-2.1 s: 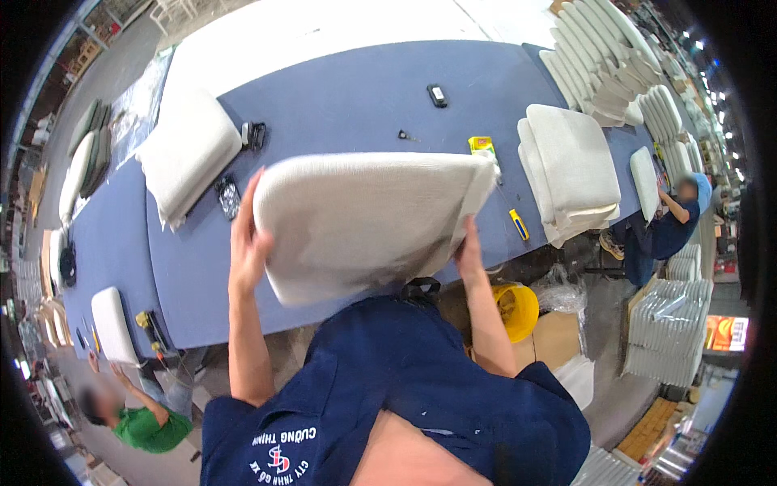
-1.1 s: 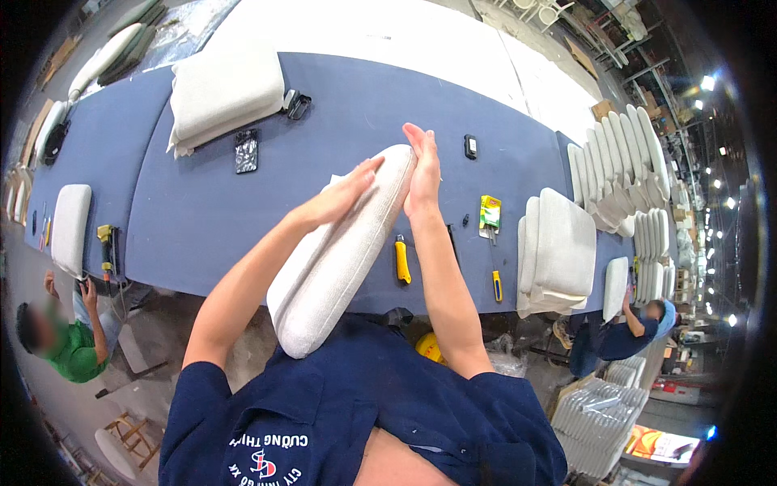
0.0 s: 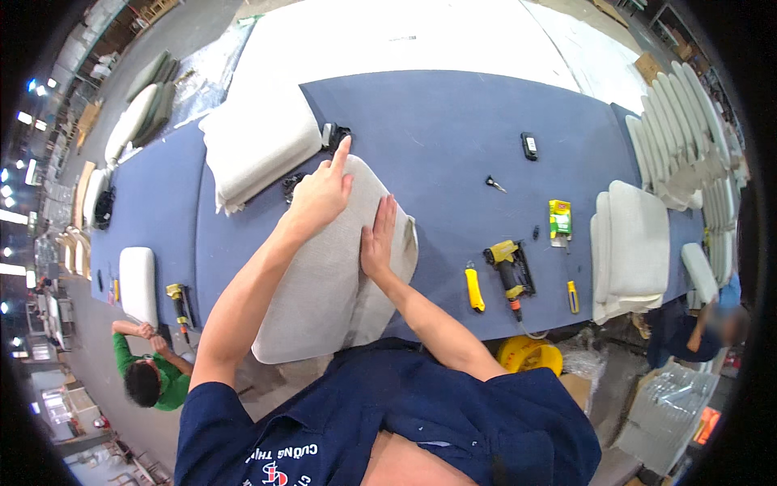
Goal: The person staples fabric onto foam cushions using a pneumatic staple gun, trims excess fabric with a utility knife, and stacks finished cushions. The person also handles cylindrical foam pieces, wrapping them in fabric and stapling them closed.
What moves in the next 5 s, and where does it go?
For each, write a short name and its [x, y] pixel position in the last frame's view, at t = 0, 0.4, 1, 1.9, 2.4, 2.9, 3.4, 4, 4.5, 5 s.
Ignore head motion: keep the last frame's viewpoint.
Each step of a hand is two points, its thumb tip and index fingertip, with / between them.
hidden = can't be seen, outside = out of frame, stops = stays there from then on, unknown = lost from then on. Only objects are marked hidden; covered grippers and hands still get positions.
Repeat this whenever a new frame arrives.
light grey fabric seat cushion: [330, 261] [350, 245] [339, 245] [395, 260] [377, 260] [350, 245] [356, 227] [379, 226] [350, 233] [353, 236]
left hand: [348, 180]/[343, 140] [321, 165]/[312, 131] [300, 173]/[299, 155] [395, 188]/[391, 158] [364, 160]/[375, 144] [352, 194]/[331, 149] [319, 194]/[303, 154] [319, 185]/[306, 148] [314, 187]/[304, 147] [330, 187]/[313, 151]
right hand: [364, 224]/[386, 197] [278, 219]/[303, 157] [286, 220]/[308, 177] [439, 227]/[432, 181] [355, 173]/[383, 135] [369, 230]/[384, 194] [200, 369]/[169, 244] [315, 202]/[348, 138] [374, 233]/[393, 206] [390, 256]/[405, 228]

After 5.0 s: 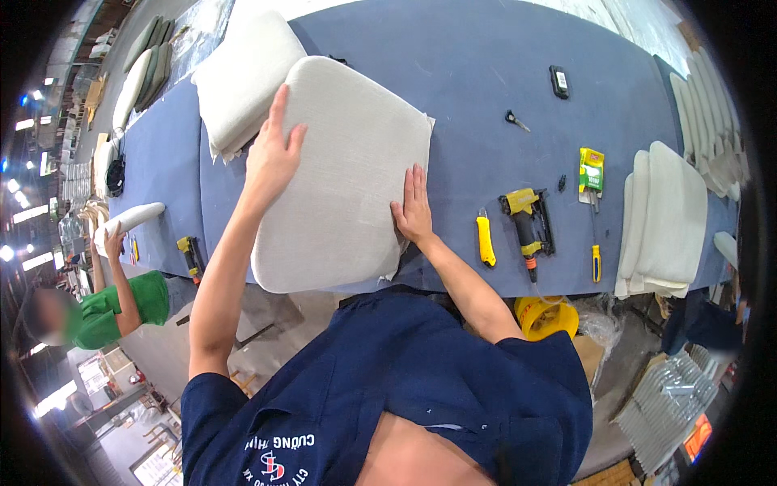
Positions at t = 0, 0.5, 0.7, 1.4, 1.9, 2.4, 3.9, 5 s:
light grey fabric seat cushion: [342, 180] [376, 203] [361, 205] [321, 197] [328, 184] [330, 198] [303, 213] [353, 187]
left hand: [307, 130]/[286, 91] [347, 185]/[366, 151] [334, 199]/[339, 156] [292, 199]/[263, 158] [283, 199]/[257, 164] [294, 202]/[266, 166] [306, 258]/[284, 217] [330, 272]/[311, 239]
right hand: [391, 200]/[409, 168] [399, 205]/[419, 158] [379, 214]/[400, 160] [319, 209]/[330, 163] [372, 223]/[381, 191] [360, 235]/[376, 196] [281, 266]/[287, 197] [389, 253]/[403, 213]

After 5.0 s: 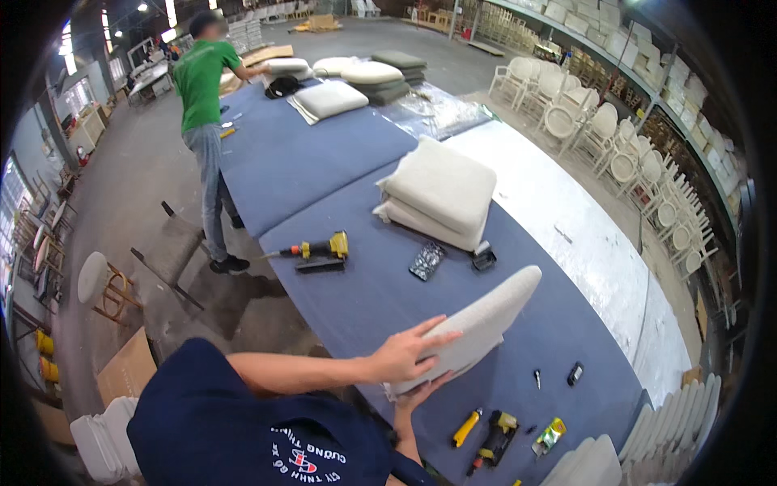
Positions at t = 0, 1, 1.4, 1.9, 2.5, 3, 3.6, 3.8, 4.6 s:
light grey fabric seat cushion: [474, 330] [470, 330] [470, 345] [465, 331] [490, 336] [503, 361] [467, 382] [477, 368] [470, 363]
left hand: [432, 358]/[460, 332] [437, 360]/[465, 327] [503, 360]/[530, 315] [542, 284]/[541, 270] [544, 294]/[534, 279] [574, 336]/[568, 338] [565, 359]/[568, 349] [566, 370]/[572, 356] [556, 331]/[564, 311]
right hand: [428, 381]/[450, 368] [395, 461]/[392, 466] [561, 381]/[546, 381] [653, 461]/[630, 464] [645, 384]/[635, 382] [633, 370]/[651, 351] [528, 365]/[544, 360] [519, 376]/[534, 374] [568, 359]/[573, 338]

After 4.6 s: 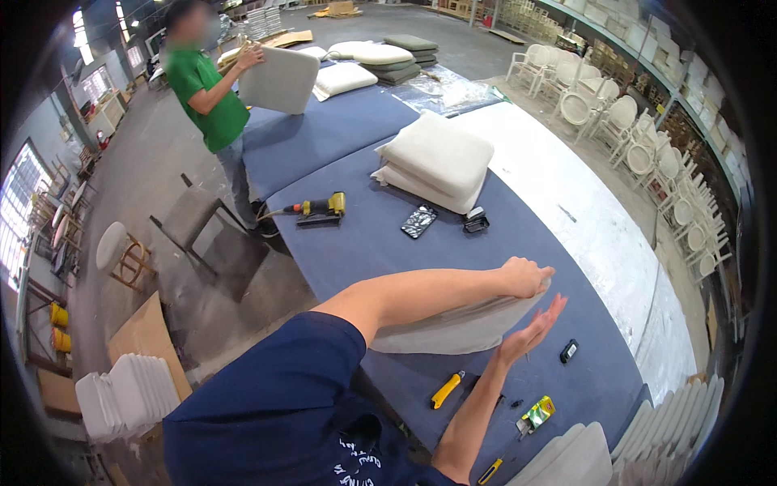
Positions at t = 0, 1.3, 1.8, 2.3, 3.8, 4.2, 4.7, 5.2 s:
light grey fabric seat cushion: [455, 323] [413, 272] [420, 247] stops
light grey fabric seat cushion: [344, 79] [344, 79] [344, 79] [349, 84] [356, 142] [374, 123] [484, 13] outside
left hand: [540, 291]/[550, 273] [329, 194]/[337, 186] [327, 139]/[329, 134] [341, 101]/[330, 101] [312, 154]/[320, 172] [340, 131]/[357, 142] [425, 30]/[440, 31] [445, 9]/[451, 1]
right hand: [548, 317]/[556, 299] [386, 270]/[396, 266] [340, 164]/[343, 160] [324, 178]/[338, 168] [356, 154]/[365, 158] [386, 119]/[394, 124] [449, 7]/[476, 13] outside

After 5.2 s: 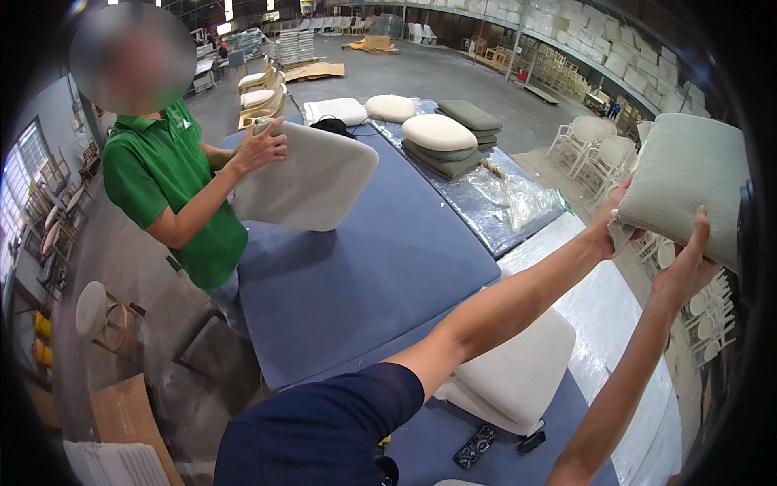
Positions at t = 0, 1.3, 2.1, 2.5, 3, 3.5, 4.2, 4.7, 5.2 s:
light grey fabric seat cushion: [686, 182] [675, 192] [619, 220] [584, 178] [609, 147] [608, 147] [598, 188] [452, 170] [405, 185]
left hand: [638, 186]/[643, 166] [613, 179]/[628, 168] [381, 348]/[383, 325] [384, 355]/[386, 327] [372, 370]/[383, 326] [371, 372]/[381, 329] [379, 351]/[383, 331] [373, 356]/[378, 335] [377, 348]/[383, 326]
right hand: [696, 208]/[714, 223] [669, 241]/[691, 240] [683, 323]/[697, 323] [614, 231]/[628, 235] [585, 157]/[611, 172] [579, 174]/[602, 186] [601, 242]/[621, 247] [469, 192]/[465, 192] [408, 315]/[411, 307]

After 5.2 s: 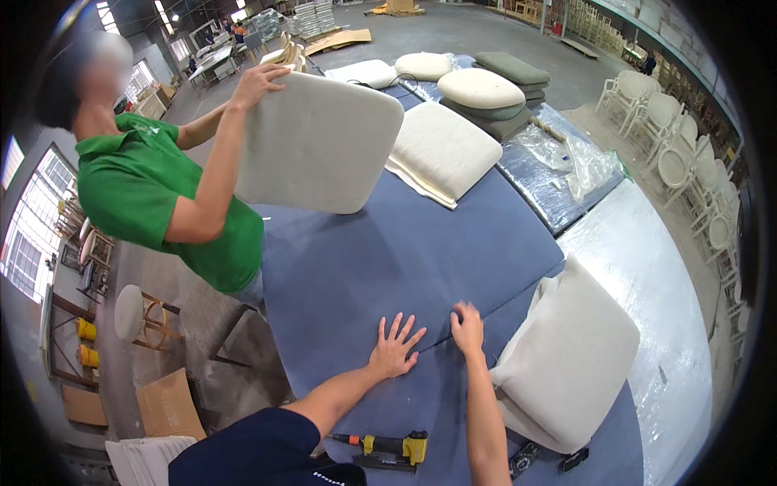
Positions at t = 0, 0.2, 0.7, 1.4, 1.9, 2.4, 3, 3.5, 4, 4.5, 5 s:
left hand: [417, 355]/[425, 329] [422, 354]/[428, 327] [439, 454]/[449, 443] outside outside/[481, 476] outside unknown
right hand: [455, 314]/[459, 304] [484, 423]/[487, 411] outside outside outside outside unknown

